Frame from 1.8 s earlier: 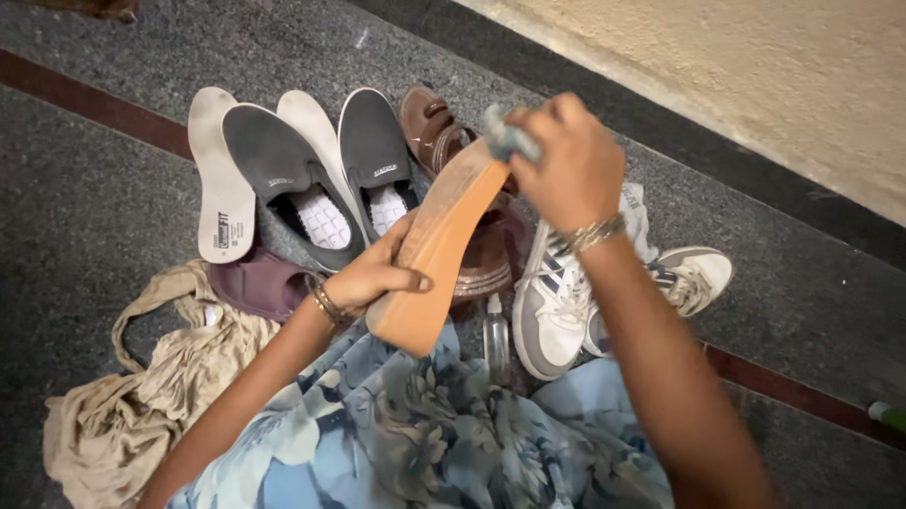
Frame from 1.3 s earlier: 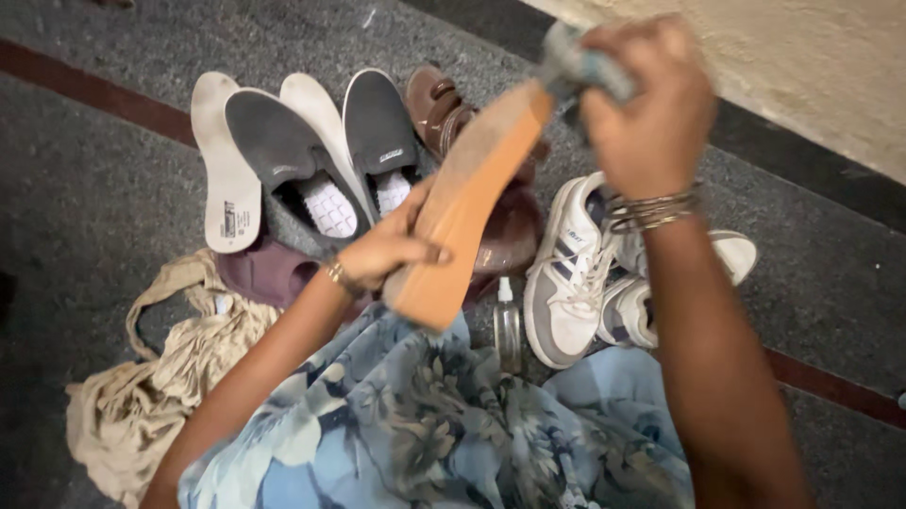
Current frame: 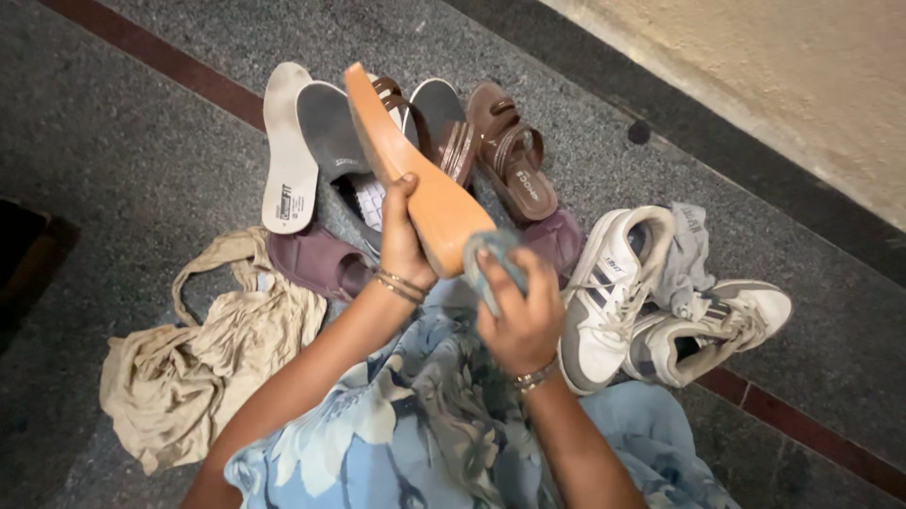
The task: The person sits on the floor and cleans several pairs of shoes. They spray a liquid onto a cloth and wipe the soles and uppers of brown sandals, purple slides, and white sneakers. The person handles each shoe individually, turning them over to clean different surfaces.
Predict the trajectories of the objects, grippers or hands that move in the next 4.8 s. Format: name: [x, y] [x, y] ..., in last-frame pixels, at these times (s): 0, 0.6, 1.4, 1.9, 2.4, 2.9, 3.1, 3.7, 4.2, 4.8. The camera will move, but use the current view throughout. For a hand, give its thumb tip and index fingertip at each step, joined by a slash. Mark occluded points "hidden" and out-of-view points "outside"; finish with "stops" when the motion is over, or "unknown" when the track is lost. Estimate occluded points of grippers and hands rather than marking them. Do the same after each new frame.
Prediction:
brown wedge sandal with tan sole: [422, 177] [421, 156] [416, 158] [419, 167] [426, 174] [439, 210] [454, 205] [479, 212] [473, 194] [463, 214]
small blue-grey cloth: [491, 266] [472, 250] [457, 282] [462, 292] [494, 265] [489, 279] [520, 304] [529, 240] [486, 281] [497, 237]
left hand: [410, 176]/[443, 176] [435, 196]/[400, 159] [414, 187]/[397, 163] [414, 192]/[400, 162] [424, 199]/[416, 174] [412, 193]/[451, 195] [423, 195]/[470, 192] [449, 192]/[487, 209] [443, 202]/[504, 205] [452, 212]/[486, 211]
right hand: [488, 286]/[481, 243] [472, 273]/[469, 233] [460, 300]/[449, 265] [468, 313]/[456, 278] [476, 298]/[462, 270] [468, 315]/[468, 305] [514, 301]/[520, 285] [521, 263]/[529, 232] [442, 328]/[432, 314] [497, 264]/[494, 232]

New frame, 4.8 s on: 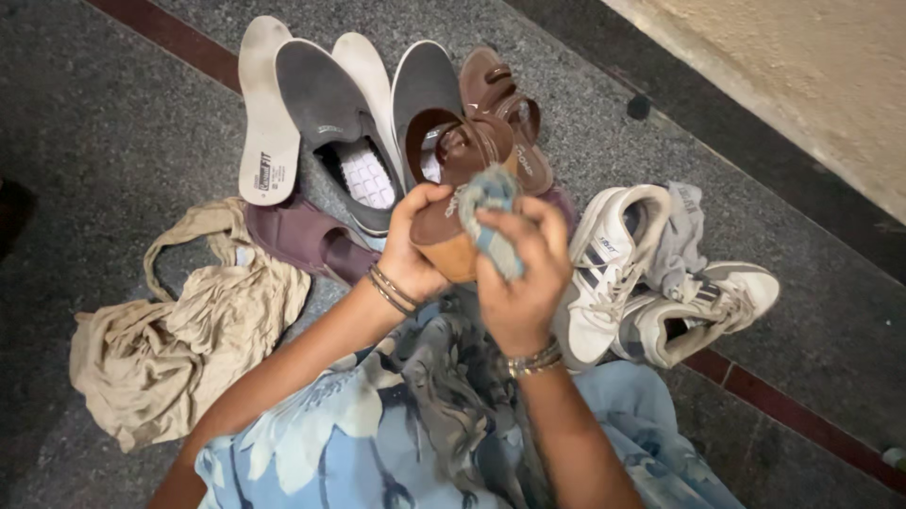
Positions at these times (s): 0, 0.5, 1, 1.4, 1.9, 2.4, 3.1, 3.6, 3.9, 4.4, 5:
brown wedge sandal with tan sole: [456, 191] [439, 196] [438, 179] [468, 193] [470, 222] [481, 224] [512, 219] [501, 198] [503, 198] [460, 172] [402, 148]
small blue-grey cloth: [491, 215] [481, 266] [450, 250] [511, 250] [562, 187] [569, 207] [591, 213] [540, 211] [524, 249] [501, 219] [437, 259]
left hand: [444, 189]/[479, 188] [428, 187]/[469, 187] [422, 179]/[467, 177] [443, 182]/[493, 185] [426, 221]/[493, 234] [427, 237]/[446, 258] [486, 249]/[496, 223] [484, 224]/[484, 188] [472, 214]/[472, 170] [450, 181]/[447, 162] [407, 186]/[366, 159]
right hand: [491, 243]/[489, 209] [478, 295]/[473, 274] [441, 295]/[428, 264] [493, 269]/[512, 231] [558, 192]/[573, 170] [583, 224]/[590, 188] [598, 206]/[621, 189] [548, 202]/[563, 183] [536, 237]/[546, 220] [498, 219]/[518, 202] [423, 289]/[433, 247]

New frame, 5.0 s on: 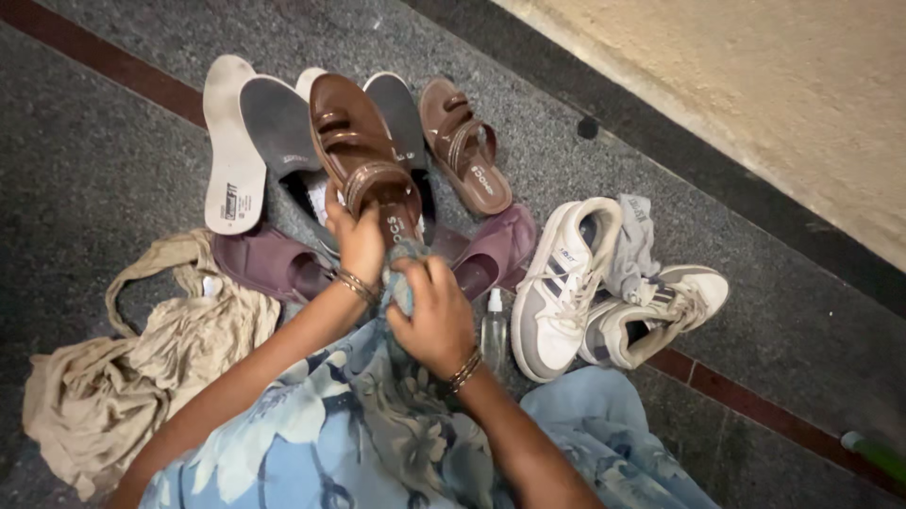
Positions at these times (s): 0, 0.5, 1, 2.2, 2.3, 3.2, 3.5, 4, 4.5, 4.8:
brown wedge sandal with tan sole: [365, 170] [409, 149] [524, 130] stops
brown wedge sandal with tan sole: [464, 146] [464, 146] [464, 146] [529, 179] [522, 210] [449, 232] [407, 219] [379, 193] [380, 205] [353, 191]
small blue-grey cloth: [406, 276] [474, 275] [577, 224] [525, 241] stops
small clear spray bottle: [494, 334] [494, 334] [494, 334] [494, 334] [494, 331] [496, 314] [523, 302] [482, 342] [469, 347] [432, 373]
left hand: [373, 206]/[331, 183] [410, 176]/[369, 144] [532, 150]/[498, 131] [463, 180]/[461, 146] [467, 215]/[472, 184] [393, 202]/[445, 198] [383, 203]/[426, 203] [382, 205]/[401, 192] [349, 180]/[424, 187] [331, 158]/[406, 157]
right hand: [390, 305]/[396, 263] [461, 239]/[470, 223] [559, 182]/[559, 178] [502, 229]/[509, 207] [490, 239]/[498, 207] [485, 311]/[501, 312] [557, 289]/[541, 278] [530, 267]/[490, 302] [508, 275]/[474, 311] [449, 296]/[429, 334]

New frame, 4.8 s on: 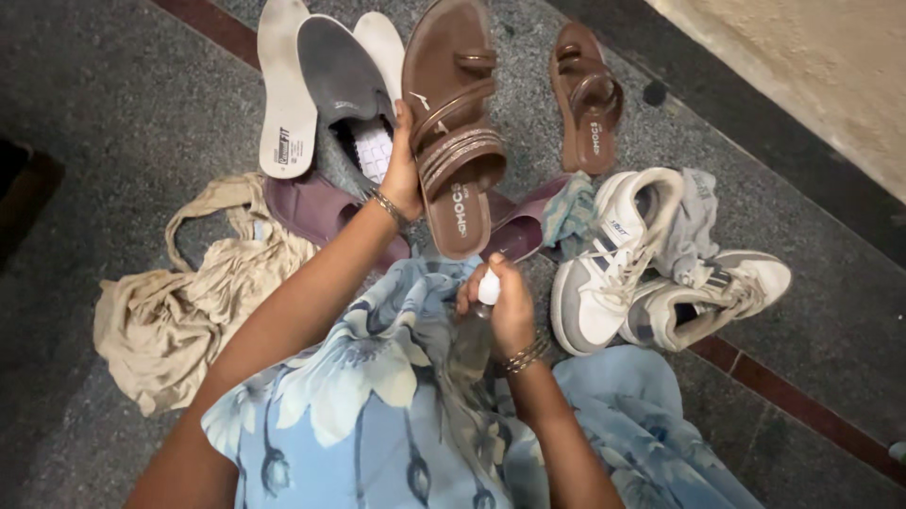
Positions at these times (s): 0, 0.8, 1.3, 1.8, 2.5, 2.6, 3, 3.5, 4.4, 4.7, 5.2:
brown wedge sandal with tan sole: [453, 127] [483, 94] [453, 153] [458, 161] [471, 193] [483, 192] [452, 133] [469, 158] [458, 154] [457, 152] [484, 145]
small clear spray bottle: [474, 328] [605, 283] [608, 285] [595, 296] [573, 295] [570, 295] [560, 294] [590, 276] [530, 288] [500, 307] [517, 300]
left hand: [394, 101]/[465, 109] [475, 180]/[427, 74] [457, 192]/[449, 118] [457, 181]/[474, 142] [455, 231]/[482, 164] [465, 232]/[466, 148] [418, 124]/[451, 126] [467, 204]/[457, 117] [460, 184]/[473, 125] [460, 184]/[471, 123] [475, 197]/[444, 121]
right hand: [499, 255]/[475, 289] [633, 231]/[598, 260] [650, 228]/[612, 257] [631, 232]/[592, 260] [653, 150]/[662, 177] [702, 137]/[669, 173] [637, 234]/[593, 239] [669, 237]/[617, 223] [576, 214]/[546, 242] [534, 240]/[507, 269] [584, 234]/[546, 262]

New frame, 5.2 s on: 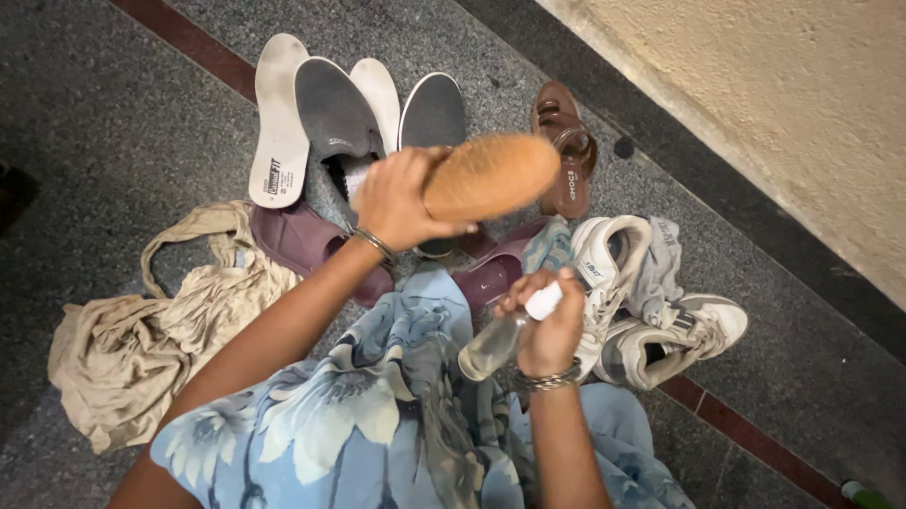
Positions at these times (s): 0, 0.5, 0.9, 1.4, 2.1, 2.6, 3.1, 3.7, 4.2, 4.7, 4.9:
brown wedge sandal with tan sole: [474, 181] [458, 209] [460, 217] [457, 214] [436, 179] [427, 159] [443, 169] [433, 168] [429, 161] [447, 172] [444, 170]
small clear spray bottle: [505, 334] [513, 325] [536, 286] [505, 300] [458, 355] [462, 368] [478, 356] [517, 324] [496, 323] [482, 350] [500, 338]
left hand: [465, 230]/[438, 158] [399, 167]/[468, 193] [410, 170]/[466, 202] [411, 167]/[470, 198] [374, 142]/[450, 156] [362, 130]/[442, 134] [381, 135]/[457, 143] [371, 138]/[447, 144] [368, 135]/[448, 145] [389, 142]/[460, 153] [383, 139]/[457, 149]
right hand: [569, 271]/[532, 297] [570, 249]/[537, 282] [610, 205]/[581, 226] [558, 212]/[528, 247] [476, 273]/[457, 307] [462, 303]/[453, 331] [494, 275]/[481, 311] [564, 265]/[529, 264] [542, 247]/[508, 276] [502, 264]/[486, 302] [508, 268]/[495, 298]

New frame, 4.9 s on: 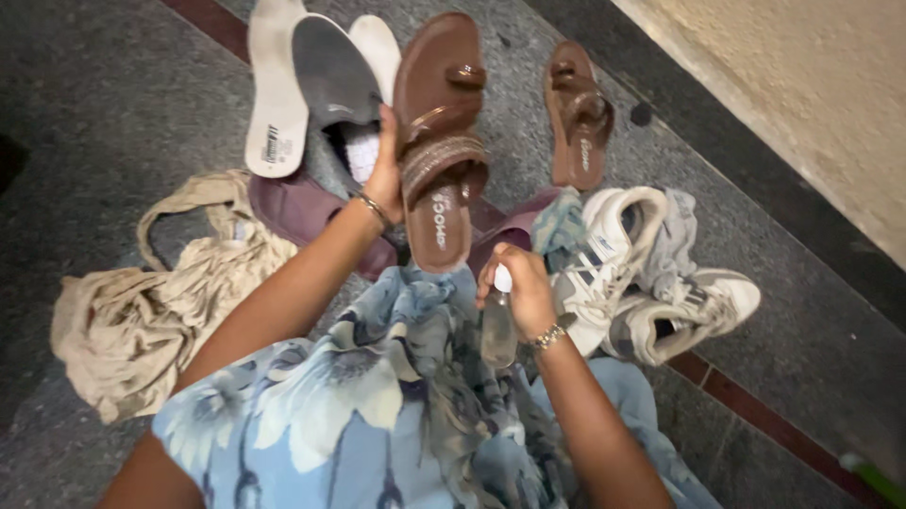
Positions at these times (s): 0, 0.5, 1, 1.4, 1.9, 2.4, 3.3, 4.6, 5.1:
brown wedge sandal with tan sole: [440, 141] [432, 141] [453, 117] [453, 122] [438, 125] [396, 122] [379, 113] [430, 128] [463, 205]
small blue-grey cloth: [559, 226] [558, 219] [502, 212] [507, 226] [519, 233] [515, 274] [452, 233] [553, 287] [555, 279]
small clear spray bottle: [498, 318] [528, 344] stops
left hand: [374, 108]/[455, 119] [366, 110]/[450, 117] [390, 105]/[470, 114] [387, 110]/[463, 122] [369, 120]/[440, 113] [322, 115]/[400, 104] [318, 141]/[372, 112] [363, 122]/[427, 126] [413, 167]/[444, 180]
right hand: [507, 247]/[493, 278] [538, 235]/[570, 207] [474, 260]/[471, 220] [460, 252]/[462, 219] [478, 259]/[498, 213] [492, 299]/[487, 264] [440, 257]/[452, 216] [557, 301]/[533, 273] [519, 277]/[503, 231]

